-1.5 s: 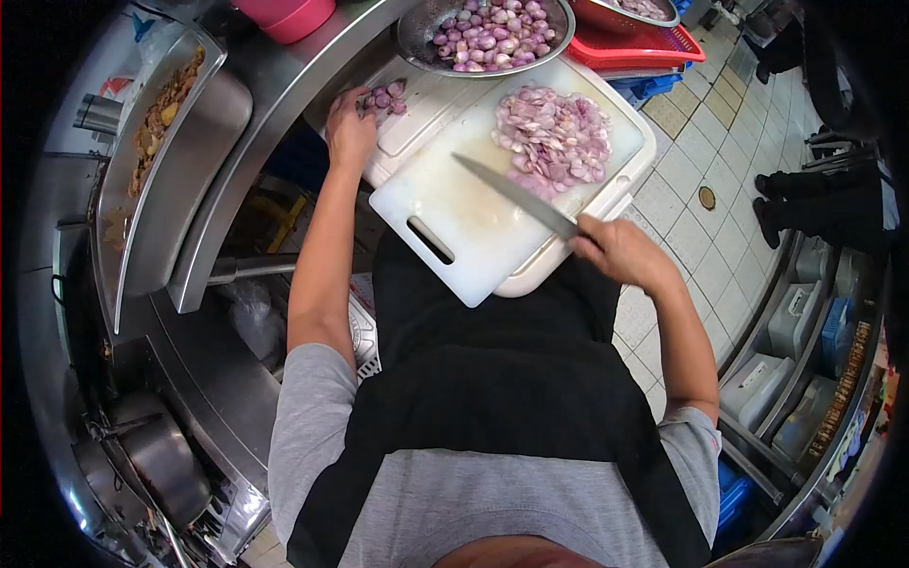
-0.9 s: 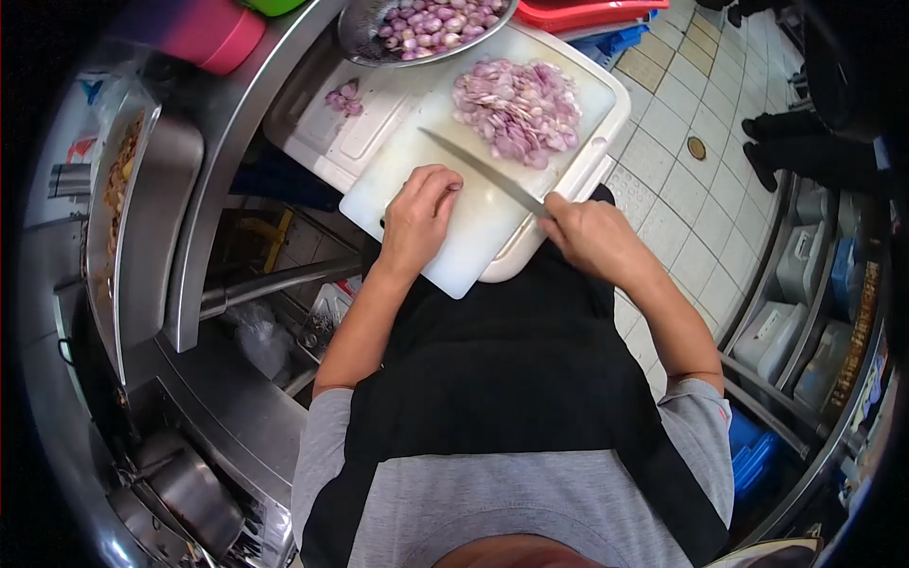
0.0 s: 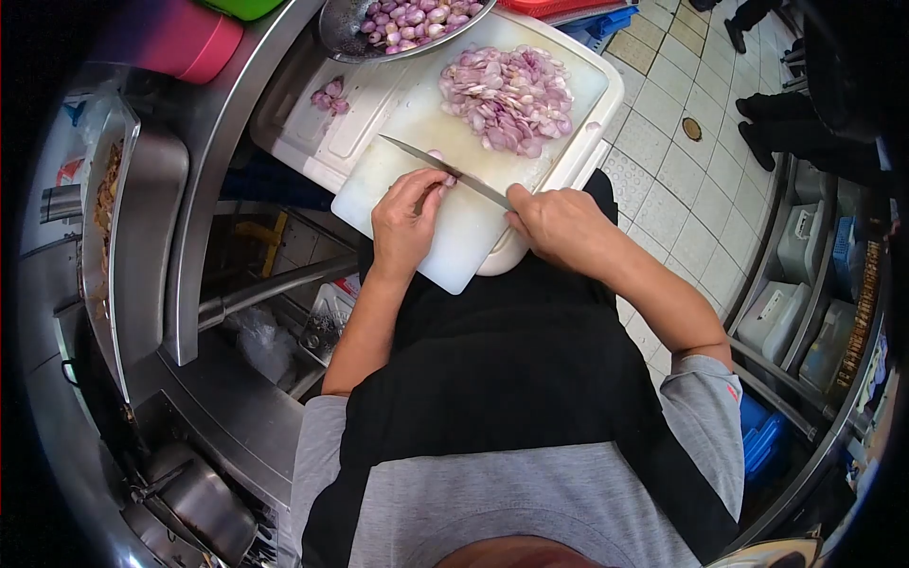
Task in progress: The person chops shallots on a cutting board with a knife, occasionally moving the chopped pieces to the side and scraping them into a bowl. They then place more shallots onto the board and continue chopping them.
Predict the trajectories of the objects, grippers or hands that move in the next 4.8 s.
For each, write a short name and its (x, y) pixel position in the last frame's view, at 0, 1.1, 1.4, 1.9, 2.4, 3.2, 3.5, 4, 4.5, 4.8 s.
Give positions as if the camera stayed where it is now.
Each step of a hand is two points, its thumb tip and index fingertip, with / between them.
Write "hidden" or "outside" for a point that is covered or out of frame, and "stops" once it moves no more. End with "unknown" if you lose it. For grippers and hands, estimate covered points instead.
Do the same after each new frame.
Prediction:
kitchen knife: (469, 180) (469, 182) (464, 184) (472, 180) (455, 173) (456, 174) (476, 161) (487, 181) (472, 178) (476, 182)
right hand: (509, 220)/(526, 206) (516, 221)/(533, 210) (507, 224)/(523, 213) (517, 220)/(534, 209) (500, 211)/(516, 201) (501, 215)/(515, 204) (519, 194)/(531, 186) (534, 225)/(551, 216) (516, 216)/(533, 205) (525, 225)/(542, 216)

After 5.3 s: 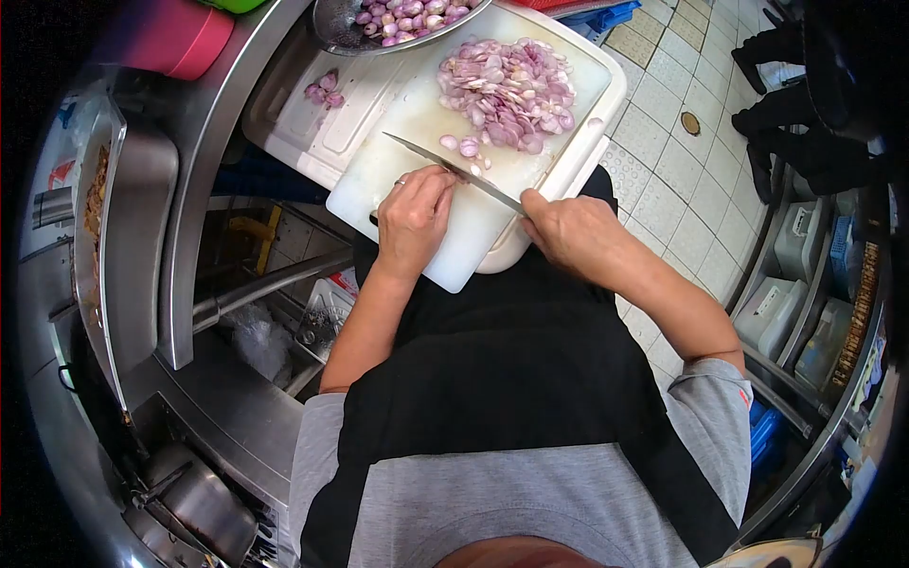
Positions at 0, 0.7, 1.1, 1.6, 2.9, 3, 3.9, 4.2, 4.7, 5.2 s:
kitchen knife: (476, 180) (463, 174) (486, 187) (471, 182) (512, 141) (513, 143) (465, 172) (481, 184) (474, 182) (470, 181)
peeled shallot: hidden hidden hidden hidden (428, 156) (454, 174) (451, 178) stops
left hand: (448, 187)/(451, 180) (449, 187)/(450, 183) (449, 187)/(450, 183) (448, 188)/(449, 181) (430, 163)/(434, 151) (451, 181)/(451, 167) (442, 185)/(443, 173) stops
right hand: (526, 225)/(543, 214) (511, 216)/(528, 205) (539, 234)/(558, 223) (517, 226)/(534, 213) (558, 183)/(573, 178) (557, 193)/(573, 185) (509, 211)/(527, 199) (538, 227)/(554, 219) (527, 227)/(544, 216) (527, 226)/(541, 214)

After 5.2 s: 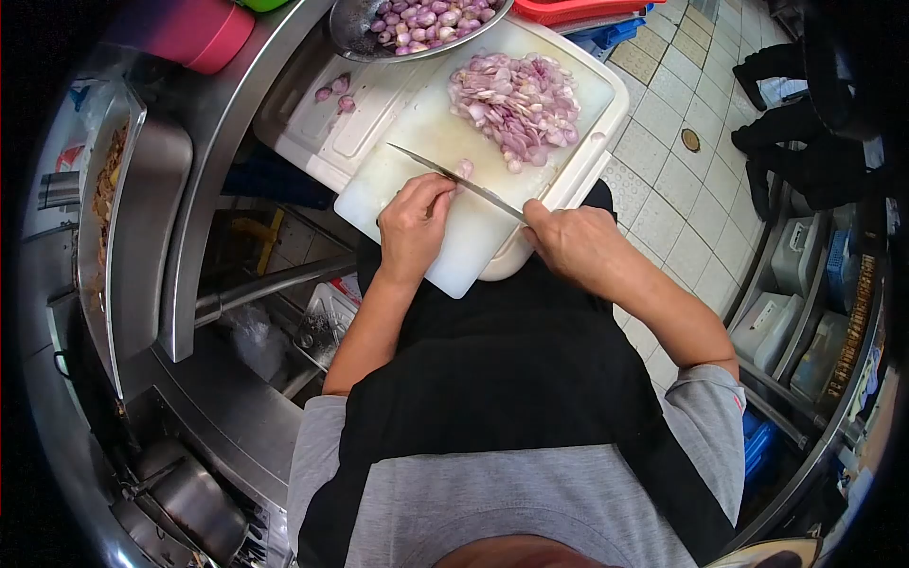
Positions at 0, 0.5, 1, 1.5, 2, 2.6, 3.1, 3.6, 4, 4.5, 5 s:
kitchen knife: (477, 189) (479, 190) (491, 184) (488, 192) (485, 193) (473, 190) (473, 191) (474, 195) (489, 201) (471, 190) (487, 239)
right hand: (530, 234)/(545, 223) (528, 234)/(544, 224) (533, 225)/(549, 213) (533, 237)/(552, 226) (534, 235)/(549, 230) (513, 232)/(530, 224) (514, 234)/(531, 225) (513, 237)/(531, 227) (533, 248)/(554, 236) (511, 229)/(528, 217) (532, 268)/(551, 254)

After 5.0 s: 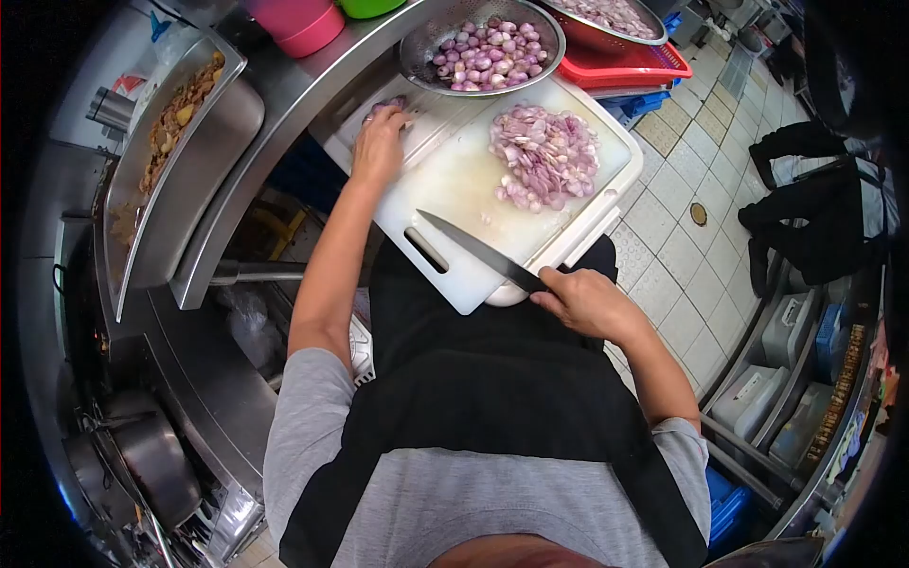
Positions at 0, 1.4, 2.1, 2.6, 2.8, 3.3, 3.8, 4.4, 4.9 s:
kitchen knife: (501, 264) (494, 211) (502, 219) (500, 219) (490, 212) (487, 211) (487, 214) (492, 214) (500, 224)
peeled shallot: (401, 119) (478, 210) stops
left hand: (398, 131)/(409, 118) (471, 216)/(474, 205) stops
right hand: (537, 296)/(556, 287) (525, 254)/(542, 248) (535, 265)/(552, 259) (534, 266)/(551, 259) (521, 252)/(536, 246) (519, 252)/(535, 246) (518, 255)/(534, 249) (520, 246)/(534, 240) (531, 267)/(546, 259)

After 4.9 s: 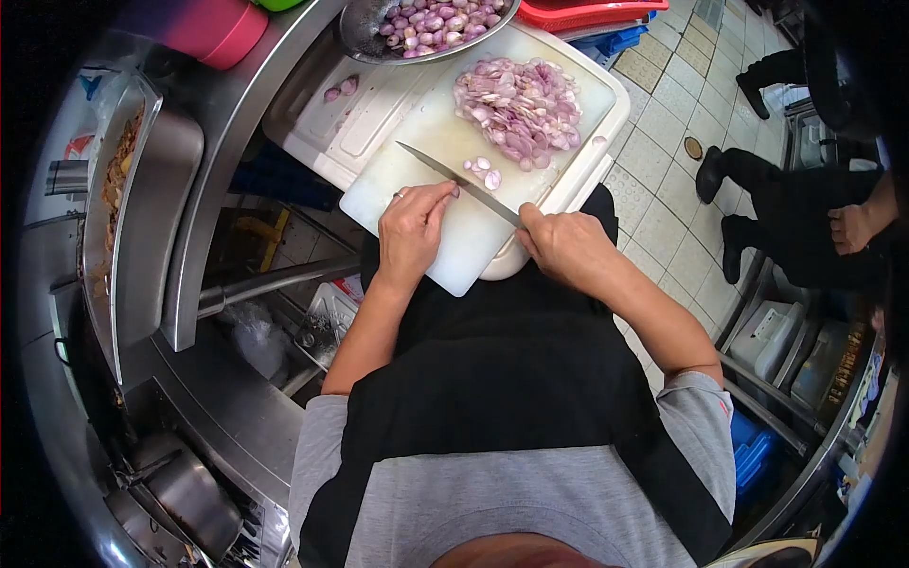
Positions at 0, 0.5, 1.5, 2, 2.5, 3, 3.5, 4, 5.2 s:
kitchen knife: (480, 195) (481, 195) (465, 188) (462, 188) (463, 192) (461, 193) (483, 227) (521, 161) (496, 190)
peeled shallot: (331, 95) (331, 95) (331, 95) (331, 95) (331, 95) (331, 95) (331, 95) (373, 115) (465, 180)
left hand: (446, 198)/(449, 186) (446, 199)/(447, 188) (443, 202)/(446, 192) (444, 201)/(445, 194) (443, 203)/(444, 196) (444, 203)/(445, 198) (342, 120)/(341, 111) (381, 122)/(376, 113) (455, 190)/(459, 177)
right hand: (521, 236)/(537, 225) (521, 237)/(539, 226) (508, 225)/(524, 218) (504, 226)/(520, 216) (505, 227)/(521, 216) (505, 229)/(520, 218) (530, 257)/(548, 244) (555, 203)/(571, 197) (541, 236)/(557, 224)

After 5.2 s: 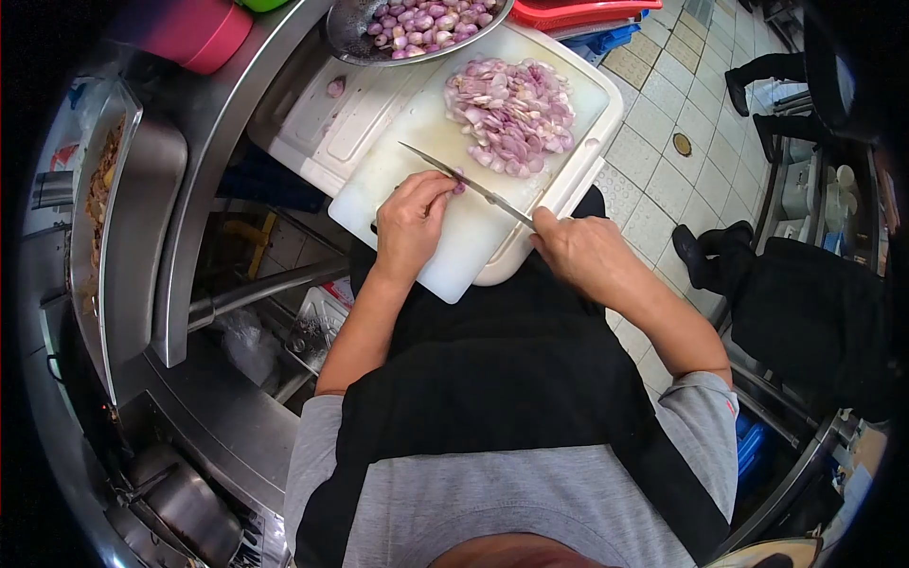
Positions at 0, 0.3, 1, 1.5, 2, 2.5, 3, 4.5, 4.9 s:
right hand: (535, 242)/(552, 230) (519, 226)/(535, 214) (527, 237)/(544, 224) (524, 235)/(541, 225) (524, 235)/(541, 225) (535, 234)/(551, 222) (546, 242)/(564, 231) (519, 233)/(538, 224) (523, 243)/(541, 233)

